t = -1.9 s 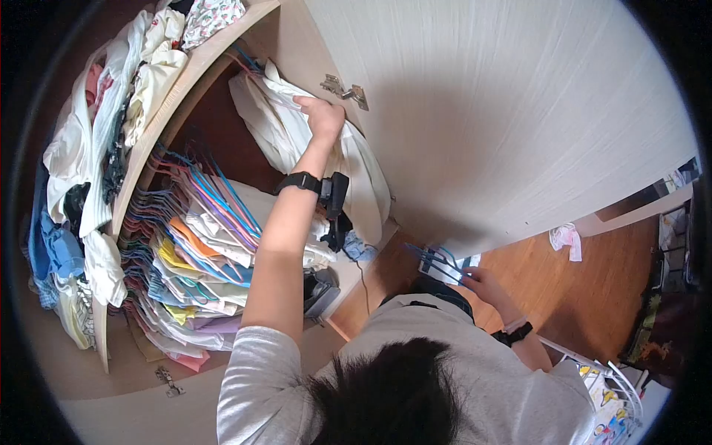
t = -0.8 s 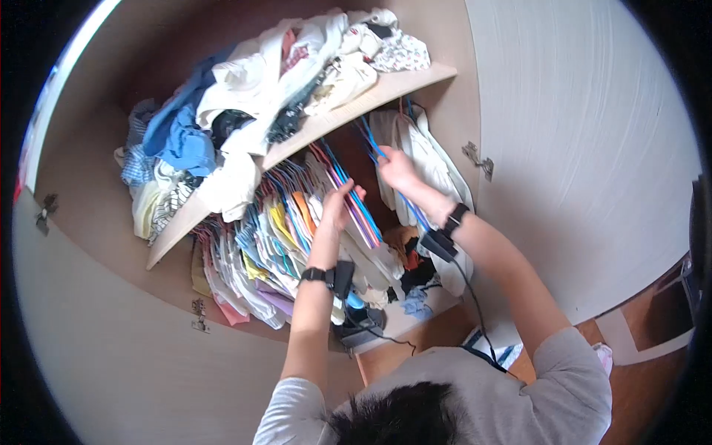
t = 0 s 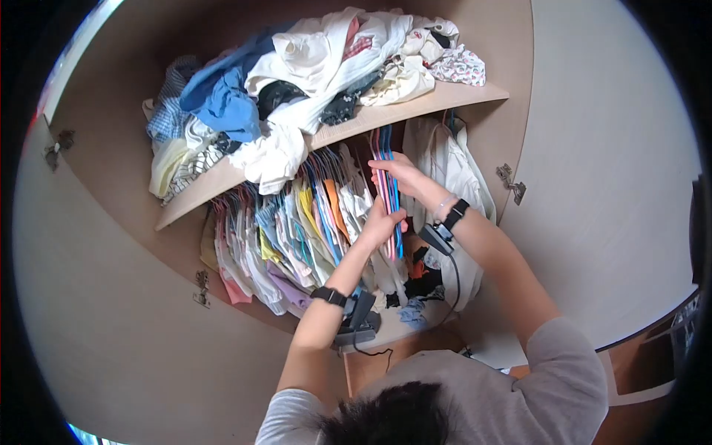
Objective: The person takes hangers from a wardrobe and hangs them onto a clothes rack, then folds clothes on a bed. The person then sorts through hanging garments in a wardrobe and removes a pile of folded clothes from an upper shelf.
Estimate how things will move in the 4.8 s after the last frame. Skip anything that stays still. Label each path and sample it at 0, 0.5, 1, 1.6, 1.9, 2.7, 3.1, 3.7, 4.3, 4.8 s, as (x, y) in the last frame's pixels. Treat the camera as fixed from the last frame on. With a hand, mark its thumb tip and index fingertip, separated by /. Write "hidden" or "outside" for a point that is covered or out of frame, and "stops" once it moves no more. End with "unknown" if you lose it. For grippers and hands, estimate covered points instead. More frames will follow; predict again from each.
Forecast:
bunch of pink and blue plastic hangers: (389, 200) (421, 292) (416, 338) (410, 426) outside outside hidden hidden hidden hidden
left hand: (405, 211)/(397, 203) (420, 317)/(419, 315) (421, 357)/(418, 358) (425, 443)/outside outside outside unknown
right hand: (371, 162)/(375, 163) (419, 267)/(419, 268) (410, 314)/(409, 313) (379, 411)/(381, 411) outside unknown

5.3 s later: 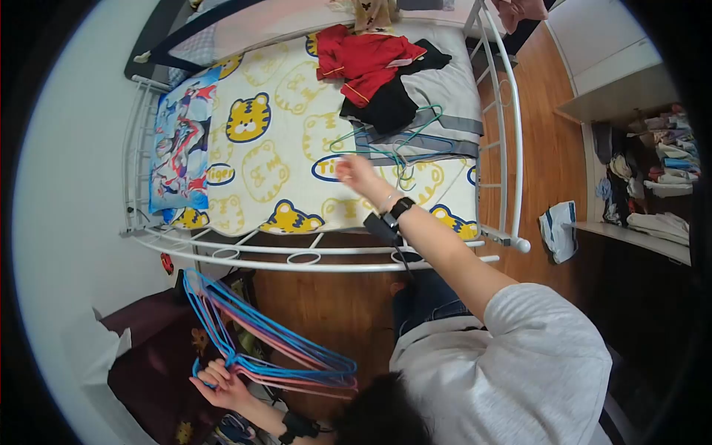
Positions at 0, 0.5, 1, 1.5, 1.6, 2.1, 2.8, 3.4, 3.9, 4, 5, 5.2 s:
bunch of pink and blue plastic hangers: (267, 345) (269, 347) (274, 330) (281, 334) (284, 333) (296, 346) (300, 341) (299, 337) (294, 361) (293, 380) outside outside
bunch of thin wire hangers: (398, 145) (393, 148) (393, 142) (393, 144) (389, 143) (387, 146) (351, 149) (350, 90) (392, 70) (368, 88) outside outside
left hand: (191, 378)/(214, 388) (199, 359)/(222, 370) (208, 347)/(229, 356) (216, 348)/(238, 359) (220, 348)/(241, 357) (233, 359)/(255, 366) (245, 353)/(266, 360) (244, 351)/(264, 357) (253, 377)/(270, 384) (255, 393)/(271, 395) outside outside
right hand: (344, 157)/(342, 162) (399, 155)/(398, 161) (426, 128)/(424, 136) (452, 108)/(450, 116) (444, 106)/(445, 113) (370, 153)/(367, 154) (341, 178)/(333, 169) (376, 76)/(371, 92) outside unknown

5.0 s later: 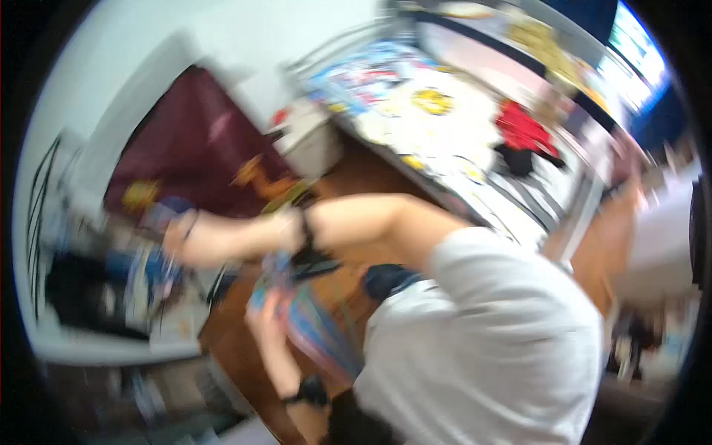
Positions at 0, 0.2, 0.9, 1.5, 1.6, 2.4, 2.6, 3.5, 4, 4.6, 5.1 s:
bunch of pink and blue plastic hangers: (309, 328) (254, 317) (161, 307) (125, 324) (122, 314) (86, 266) (73, 267) (51, 253) (52, 247) hidden hidden
bunch of thin wire hangers: (178, 239) (219, 246) (144, 305) hidden hidden hidden hidden hidden hidden hidden hidden
dark garment on a blue hanger: hidden hidden (88, 256) (88, 256) (88, 256) (81, 254) (77, 264) (78, 273) (82, 259) hidden hidden
left hand: (274, 292)/(275, 286) (211, 318)/(219, 317) (127, 307)/(128, 302) (100, 310)/(102, 309) (97, 300)/(100, 298) (53, 252)/(53, 249) (53, 272)/(51, 265) (53, 250)/(53, 243) (76, 257)/(74, 249) (183, 290)/(189, 289) (282, 210)/(289, 208)
right hand: (181, 256)/(186, 253) (198, 250)/(199, 244) (148, 300)/(136, 296) (118, 328)/(123, 330) (114, 319)/(117, 319) (80, 271)/(81, 271) (67, 273)/(68, 272) (49, 259)/(46, 252) (73, 278)/(79, 273) (169, 311)/(177, 305) (279, 216)/(286, 208)

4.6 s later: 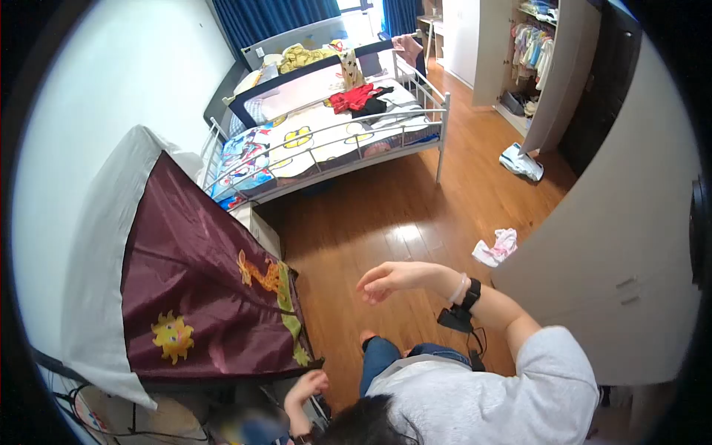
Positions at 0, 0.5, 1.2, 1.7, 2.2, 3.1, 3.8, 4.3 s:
red garment with yellow trim: (350, 99) (350, 99) (350, 99) (354, 99) (332, 53) (318, 65) (292, 73) (328, 83)
left hand: (323, 375)/(324, 374) (323, 198)/(323, 201) (344, 80)/(357, 80) (342, 91)/(346, 107) (334, 92)/(339, 96) (295, 63)/(296, 64) (247, 46)/(252, 44) (308, 60)/(307, 61)
right hand: (368, 287)/(361, 292) (365, 99)/(360, 105) (339, 34)/(339, 35) (361, 102)/(367, 104) (335, 37)/(333, 39) (340, 11)/(340, 13) (323, 55)/(320, 56) (305, 50)/(308, 49)

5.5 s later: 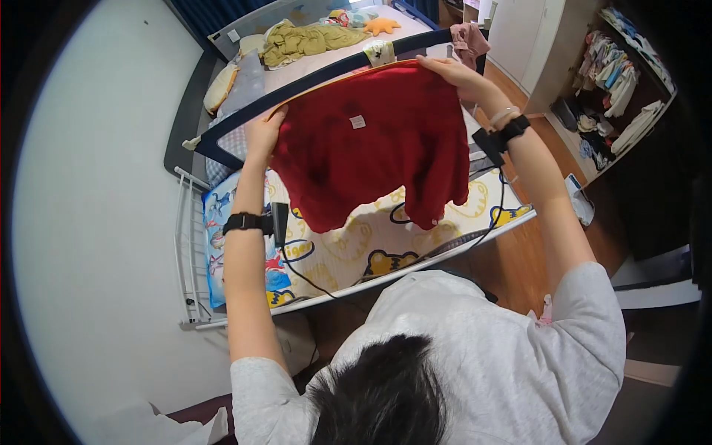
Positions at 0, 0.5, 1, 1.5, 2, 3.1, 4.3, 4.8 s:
red garment with yellow trim: (373, 139) (383, 148) (359, 166) (338, 115) (377, 193) (372, 175) (587, 360) outside
left hand: (283, 109)/(286, 111) (367, 79)/(360, 71) (330, 122)/(333, 114) (293, 147)/(298, 134) (379, 242)/(375, 245) (374, 186)/(371, 183) (558, 327)/(555, 362) (569, 429)/(566, 430)
right hand: (421, 63)/(414, 73) (377, 85)/(361, 83) (356, 107)/(347, 99) (369, 106)/(358, 98) (414, 219)/(414, 225) (381, 180)/(380, 180) (600, 373)/(596, 362) outside

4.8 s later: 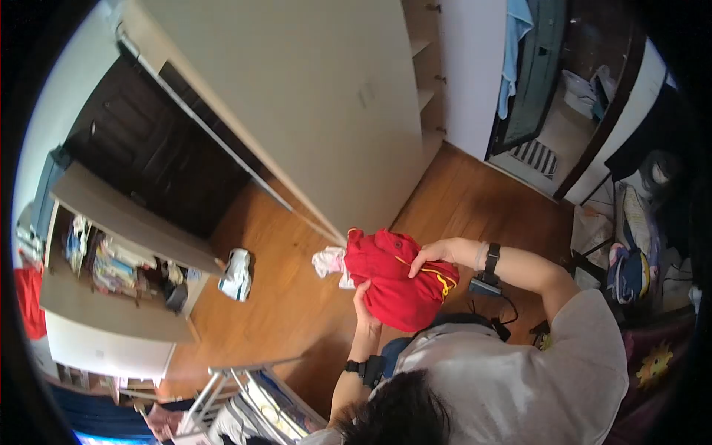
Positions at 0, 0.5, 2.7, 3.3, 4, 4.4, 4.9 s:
red garment with yellow trim: (398, 278) (362, 235) (434, 187) hidden hidden hidden hidden
cream wardrobe door: (384, 100) (384, 100) (384, 100) (384, 100) (466, 69) (447, 36) (328, 22)
beige hanging coat: hidden hidden (361, 122) (386, 102) (394, 85) (394, 85) hidden
left hand: (367, 281)/(375, 271) (336, 240)/(341, 231) (374, 159)/(368, 168) (392, 176)/(385, 175) (412, 177)/(412, 182) (392, 188)/(394, 192) (370, 152)/(366, 154)
right hand: (411, 272)/(408, 275) (372, 99)/(379, 88) (434, 186)/(430, 185) (384, 169)/(384, 171) (495, 104)/(493, 106) (471, 92)/(468, 90) (375, 96)/(376, 97)

